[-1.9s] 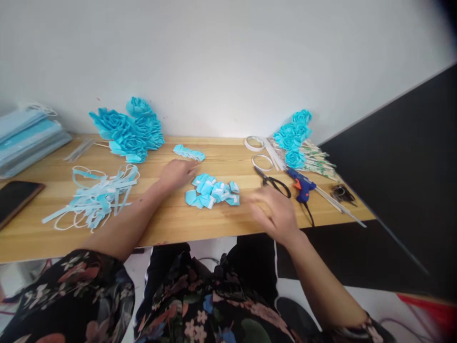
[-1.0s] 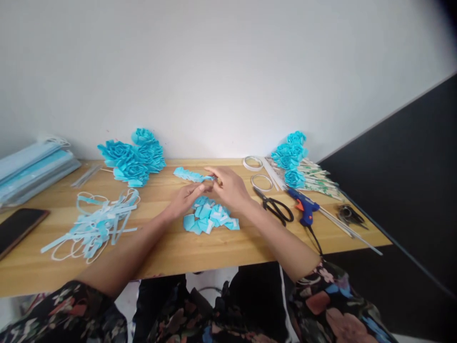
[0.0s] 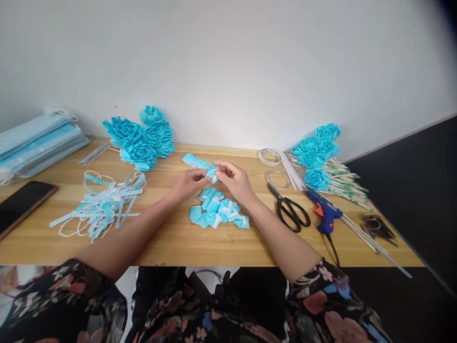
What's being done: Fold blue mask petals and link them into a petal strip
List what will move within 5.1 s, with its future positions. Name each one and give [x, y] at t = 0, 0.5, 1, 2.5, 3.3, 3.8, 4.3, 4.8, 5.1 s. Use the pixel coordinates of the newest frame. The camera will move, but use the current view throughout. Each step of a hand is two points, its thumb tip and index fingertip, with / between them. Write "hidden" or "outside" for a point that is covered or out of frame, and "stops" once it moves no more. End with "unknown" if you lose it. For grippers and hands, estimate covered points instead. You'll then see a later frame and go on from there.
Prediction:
right hand: [216, 172]/[212, 164] [212, 175]/[210, 163] [211, 175]/[209, 163] [211, 179]/[215, 181] stops

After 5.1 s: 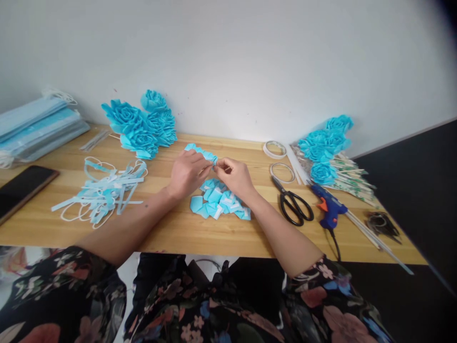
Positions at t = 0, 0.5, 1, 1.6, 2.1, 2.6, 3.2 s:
left hand: [212, 165]/[211, 168] [210, 164]/[211, 168] [206, 156]/[208, 157] [212, 162]/[208, 164] [213, 163]/[208, 166] [212, 160]/[208, 163] [214, 164]/[212, 166]

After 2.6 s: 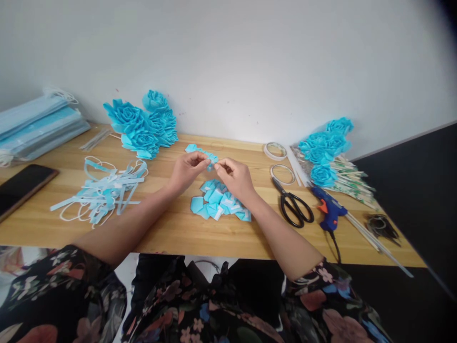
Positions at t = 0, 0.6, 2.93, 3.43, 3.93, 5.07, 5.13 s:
right hand: [216, 166]/[215, 171] [217, 166]/[215, 171] [122, 155]/[117, 157] [200, 134]/[192, 134] [212, 174]/[215, 176] [222, 164]/[220, 167] [224, 162]/[221, 163]

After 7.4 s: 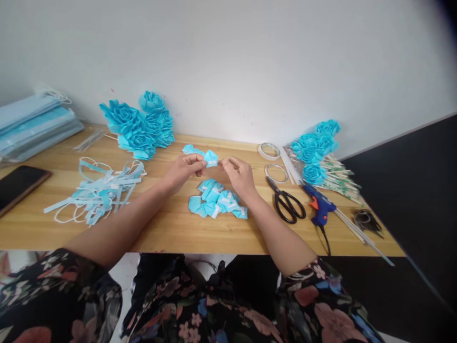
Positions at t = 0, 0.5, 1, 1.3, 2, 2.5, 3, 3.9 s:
left hand: [209, 163]/[204, 171] [208, 165]/[202, 171] [211, 166]/[212, 166] [210, 165]/[211, 166] [211, 166]/[209, 168] [209, 167]/[210, 169] [207, 167]/[210, 169] [205, 162]/[205, 167]
right hand: [223, 160]/[218, 168] [218, 165]/[216, 167] [218, 163]/[216, 167] [216, 165]/[214, 169] [214, 166]/[213, 169] [214, 167]/[213, 170] [215, 166]/[214, 170] [219, 162]/[218, 166]

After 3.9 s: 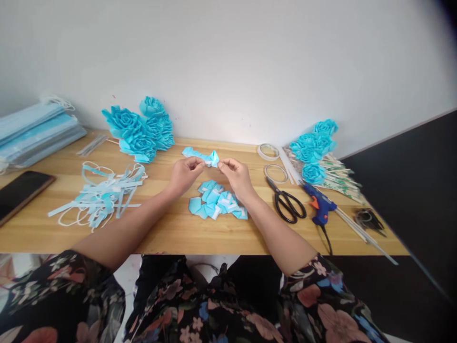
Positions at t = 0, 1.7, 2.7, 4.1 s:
folded blue mask petal: [213, 159] [223, 156] [215, 159] [227, 162]
left hand: [205, 164]/[205, 168] [116, 175]/[105, 180] [215, 161]/[209, 165] [199, 166]/[204, 165]
right hand: [218, 164]/[217, 167] [227, 160]/[227, 164] [224, 162]/[220, 165] [232, 156]/[234, 163]

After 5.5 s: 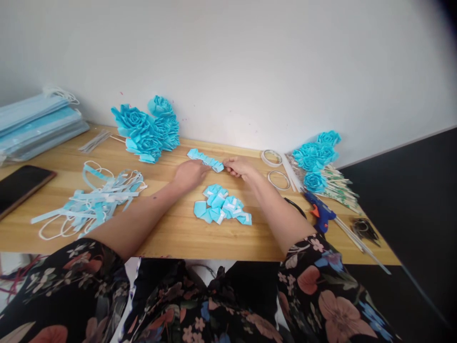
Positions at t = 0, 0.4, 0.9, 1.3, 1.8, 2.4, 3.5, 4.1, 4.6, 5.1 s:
right hand: [224, 165]/[226, 168] [223, 164]/[227, 169] [223, 165]/[227, 169] [224, 164]/[226, 169] [229, 165]/[215, 165] [226, 165]/[214, 166] [228, 167]/[215, 165] [224, 165]/[212, 160] [225, 164]/[212, 156] [218, 162]/[207, 161]

